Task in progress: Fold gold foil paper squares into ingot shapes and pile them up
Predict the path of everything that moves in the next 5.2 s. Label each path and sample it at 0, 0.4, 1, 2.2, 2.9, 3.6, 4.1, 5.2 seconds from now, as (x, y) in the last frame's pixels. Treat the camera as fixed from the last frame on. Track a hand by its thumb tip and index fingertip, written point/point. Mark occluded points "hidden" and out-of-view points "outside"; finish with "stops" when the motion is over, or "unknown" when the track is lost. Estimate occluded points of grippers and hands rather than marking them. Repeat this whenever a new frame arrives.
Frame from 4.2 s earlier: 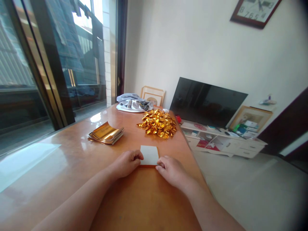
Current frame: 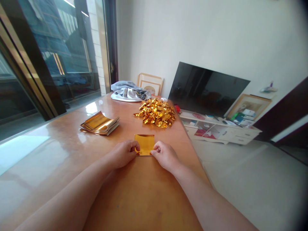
left hand: (134, 154)/(138, 152) (134, 153)/(141, 152) (137, 152)/(146, 154) (141, 158)/(142, 161) (130, 155)/(131, 160) (140, 153)/(140, 157) (143, 153)/(142, 154) (141, 152)/(138, 155)
right hand: (152, 152)/(155, 152) (152, 152)/(155, 152) (153, 153)/(155, 152) (153, 164)/(152, 154) (153, 165)/(152, 154) (152, 157)/(153, 157) (149, 152)/(148, 154) (150, 152)/(150, 154)

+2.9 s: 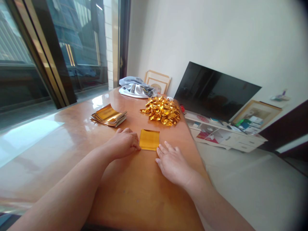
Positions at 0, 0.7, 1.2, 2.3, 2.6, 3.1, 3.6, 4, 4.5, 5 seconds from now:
gold foil paper square with white back: (150, 140) (150, 139) (152, 138) (152, 139) (151, 139) (154, 138) (154, 139) (152, 141) (155, 133) (148, 136)
left hand: (136, 147)/(137, 152) (146, 147)/(145, 150) (149, 147)/(147, 148) (147, 145)/(144, 148) (142, 141)/(139, 145) (150, 142)/(148, 145) (152, 140)/(148, 144) (144, 139)/(147, 142) (146, 134)/(141, 139) (147, 135)/(145, 140)
right hand: (157, 159)/(156, 149) (157, 151)/(157, 152) (154, 147)/(153, 148) (156, 147)/(155, 148) (158, 145)/(158, 147) (156, 144)/(156, 146) (155, 144)/(156, 146) (159, 144)/(158, 146) (163, 141)/(163, 144) (152, 147)/(154, 147)

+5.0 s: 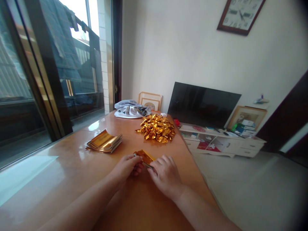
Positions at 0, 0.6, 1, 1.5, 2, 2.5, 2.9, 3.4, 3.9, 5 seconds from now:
gold foil paper square with white back: (144, 158) (147, 153) (152, 162) (148, 161) (147, 165) stops
left hand: (143, 157)/(142, 163) (139, 160)/(139, 159) (142, 168)/(142, 169) (147, 173)/(147, 176) (135, 173)/(135, 176) (138, 168)/(134, 172) (137, 168)/(132, 172) (137, 169)/(133, 171) (137, 167)/(133, 172) (137, 170)/(133, 172)
right hand: (150, 170)/(152, 170) (159, 157)/(154, 159) (163, 153)/(160, 153) (154, 178)/(154, 174) (156, 175)/(154, 177) (157, 168)/(159, 176) (157, 168)/(158, 173) (158, 169)/(158, 172) (158, 169)/(159, 173) (158, 172)/(160, 176)

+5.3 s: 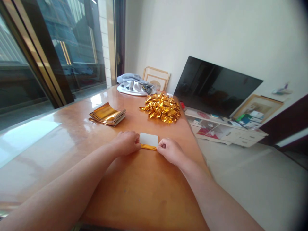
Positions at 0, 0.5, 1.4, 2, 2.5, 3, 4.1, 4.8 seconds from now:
left hand: (139, 145)/(136, 145) (139, 143)/(141, 141) (144, 151)/(143, 155) (149, 152)/(149, 154) (148, 153)/(148, 154) (148, 152)/(148, 154) (132, 143)/(134, 145) (140, 141)/(141, 140)
right hand: (159, 148)/(160, 151) (159, 148)/(160, 150) (159, 148)/(160, 150) (162, 147)/(162, 148) (165, 161)/(157, 152) (159, 157)/(154, 153) (159, 156)/(154, 155) (157, 147)/(154, 144)

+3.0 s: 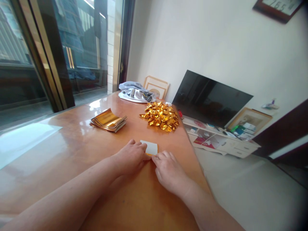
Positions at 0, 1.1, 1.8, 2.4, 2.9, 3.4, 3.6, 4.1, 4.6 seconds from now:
gold foil paper square with white back: (150, 150) (147, 150) (148, 150) (152, 143) (151, 161) (151, 163) (151, 162) (150, 166) (149, 166)
left hand: (148, 161)/(148, 162) (132, 150)/(134, 153) (141, 149)/(142, 148) (153, 148)/(153, 146) (150, 150)/(152, 153) (145, 147)/(147, 146) (145, 152)/(150, 151) (144, 159)/(147, 165) (145, 184)/(149, 161)
right hand: (159, 166)/(153, 162) (158, 165)/(153, 164) (156, 156)/(154, 152) (156, 151)/(155, 148) (161, 149)/(160, 143) (157, 156)/(159, 148) (157, 156)/(159, 149) (161, 164)/(160, 161) (159, 178)/(159, 171)

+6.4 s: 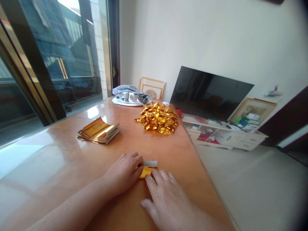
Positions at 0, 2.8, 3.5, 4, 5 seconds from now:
left hand: (143, 166)/(142, 170) (132, 175)/(133, 183) (144, 172)/(135, 180) (141, 175)/(140, 174) (140, 174)/(140, 173)
right hand: (144, 203)/(145, 180) (144, 202)/(148, 175) (140, 217)/(148, 173) (139, 222)/(147, 173) (141, 228)/(148, 175)

